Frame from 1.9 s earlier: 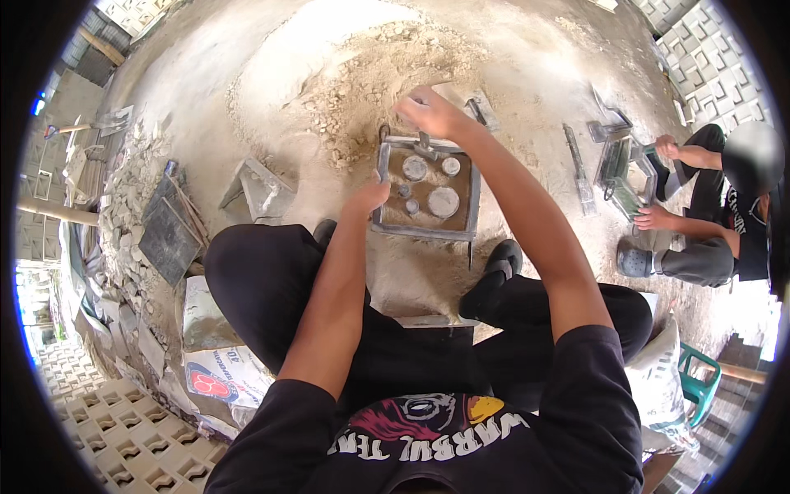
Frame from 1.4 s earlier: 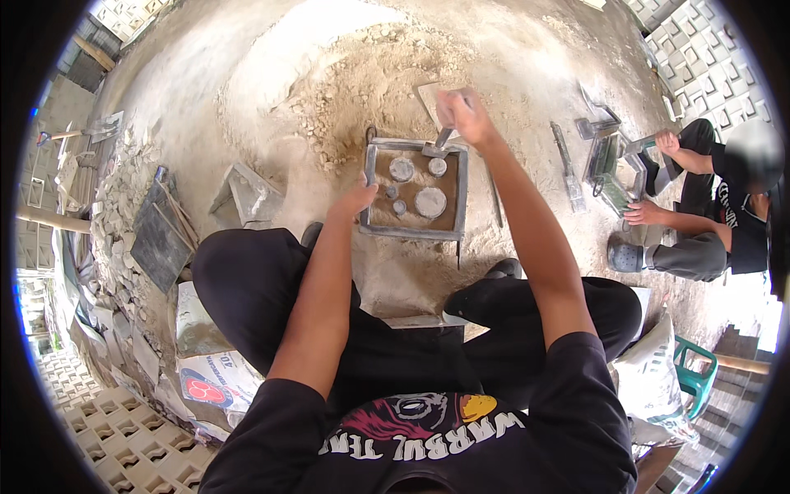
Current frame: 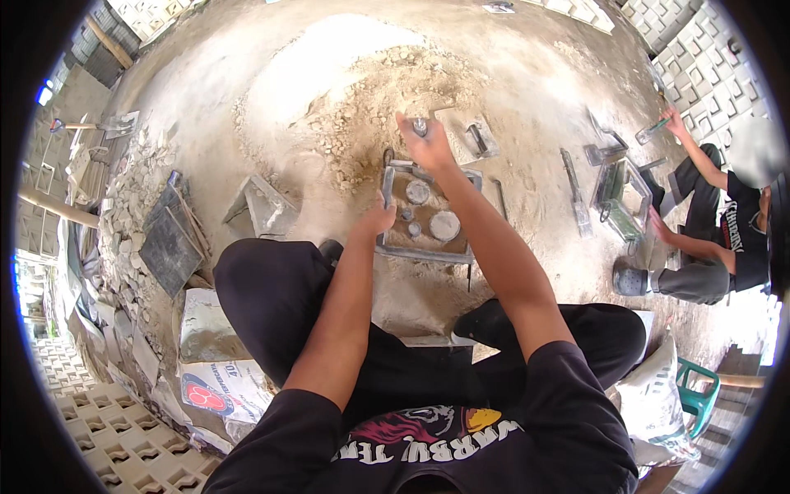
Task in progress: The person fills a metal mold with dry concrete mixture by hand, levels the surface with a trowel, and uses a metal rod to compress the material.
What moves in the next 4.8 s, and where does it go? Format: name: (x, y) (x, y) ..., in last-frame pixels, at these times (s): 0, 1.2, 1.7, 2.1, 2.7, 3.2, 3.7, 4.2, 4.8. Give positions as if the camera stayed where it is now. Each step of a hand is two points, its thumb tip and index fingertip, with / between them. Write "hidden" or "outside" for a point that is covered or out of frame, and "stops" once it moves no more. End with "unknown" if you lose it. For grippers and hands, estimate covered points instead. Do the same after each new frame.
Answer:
metal tamping rod with flat head: (421, 131) (454, 157) (475, 180) (491, 170) (492, 185) (453, 212) (479, 215) (482, 230) (473, 227)
left hand: (393, 205)/(372, 193) (385, 207)/(371, 189) (422, 191)/(413, 174) (429, 198)/(431, 178) (425, 199)/(428, 180) (421, 203)/(423, 188) (404, 194)/(401, 181) (426, 191)/(420, 179) (409, 191)/(404, 180)
right hand: (398, 123)/(409, 146) (438, 135)/(442, 162) (452, 168)/(462, 188) (472, 151)/(473, 177) (484, 155)/(476, 186) (460, 175)/(461, 224) (520, 145)/(490, 192) (533, 175)/(511, 210) (489, 166)/(472, 199)

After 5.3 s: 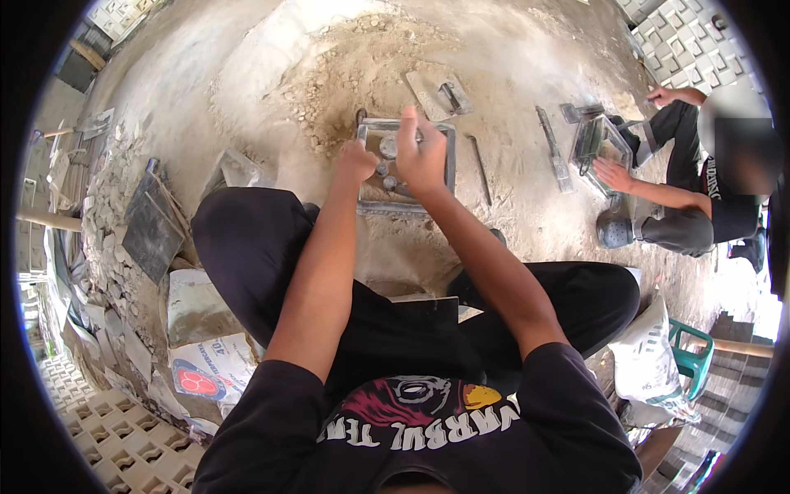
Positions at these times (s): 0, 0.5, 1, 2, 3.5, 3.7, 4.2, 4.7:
metal tamping rod with flat head: (402, 165) (390, 175) (435, 150) (465, 165) (481, 201) stops
rectangular flat trowel: (439, 93) (439, 93) (439, 93) (439, 93) (430, 79) (434, 82) (413, 155) (416, 163)
left hand: (370, 152)/(363, 144) (365, 146)/(359, 145) (380, 126)/(378, 128) (411, 123)/(402, 112) (397, 117)/(393, 109) (365, 110)/(368, 106) (345, 148)/(362, 144) (346, 149)/(358, 149)
right hand: (409, 115)/(407, 139) (394, 133)/(396, 163) (474, 74)/(471, 100) (464, 156)/(469, 157) (437, 82)/(448, 85) (440, 84)/(453, 86) (419, 156)/(434, 151) (424, 164)/(437, 156)

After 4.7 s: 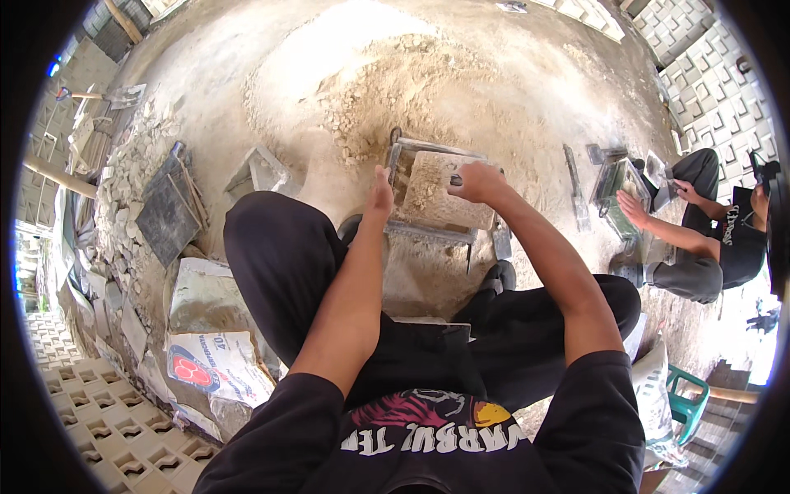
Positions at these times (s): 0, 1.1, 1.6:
rectangular flat trowel: (447, 190) (460, 192) (438, 169)
left hand: (379, 167)/(389, 168) (383, 164)/(401, 170) (379, 145)/(400, 150)
right hand: (454, 192)/(467, 186) (468, 197)/(481, 190) (454, 164)/(456, 167)

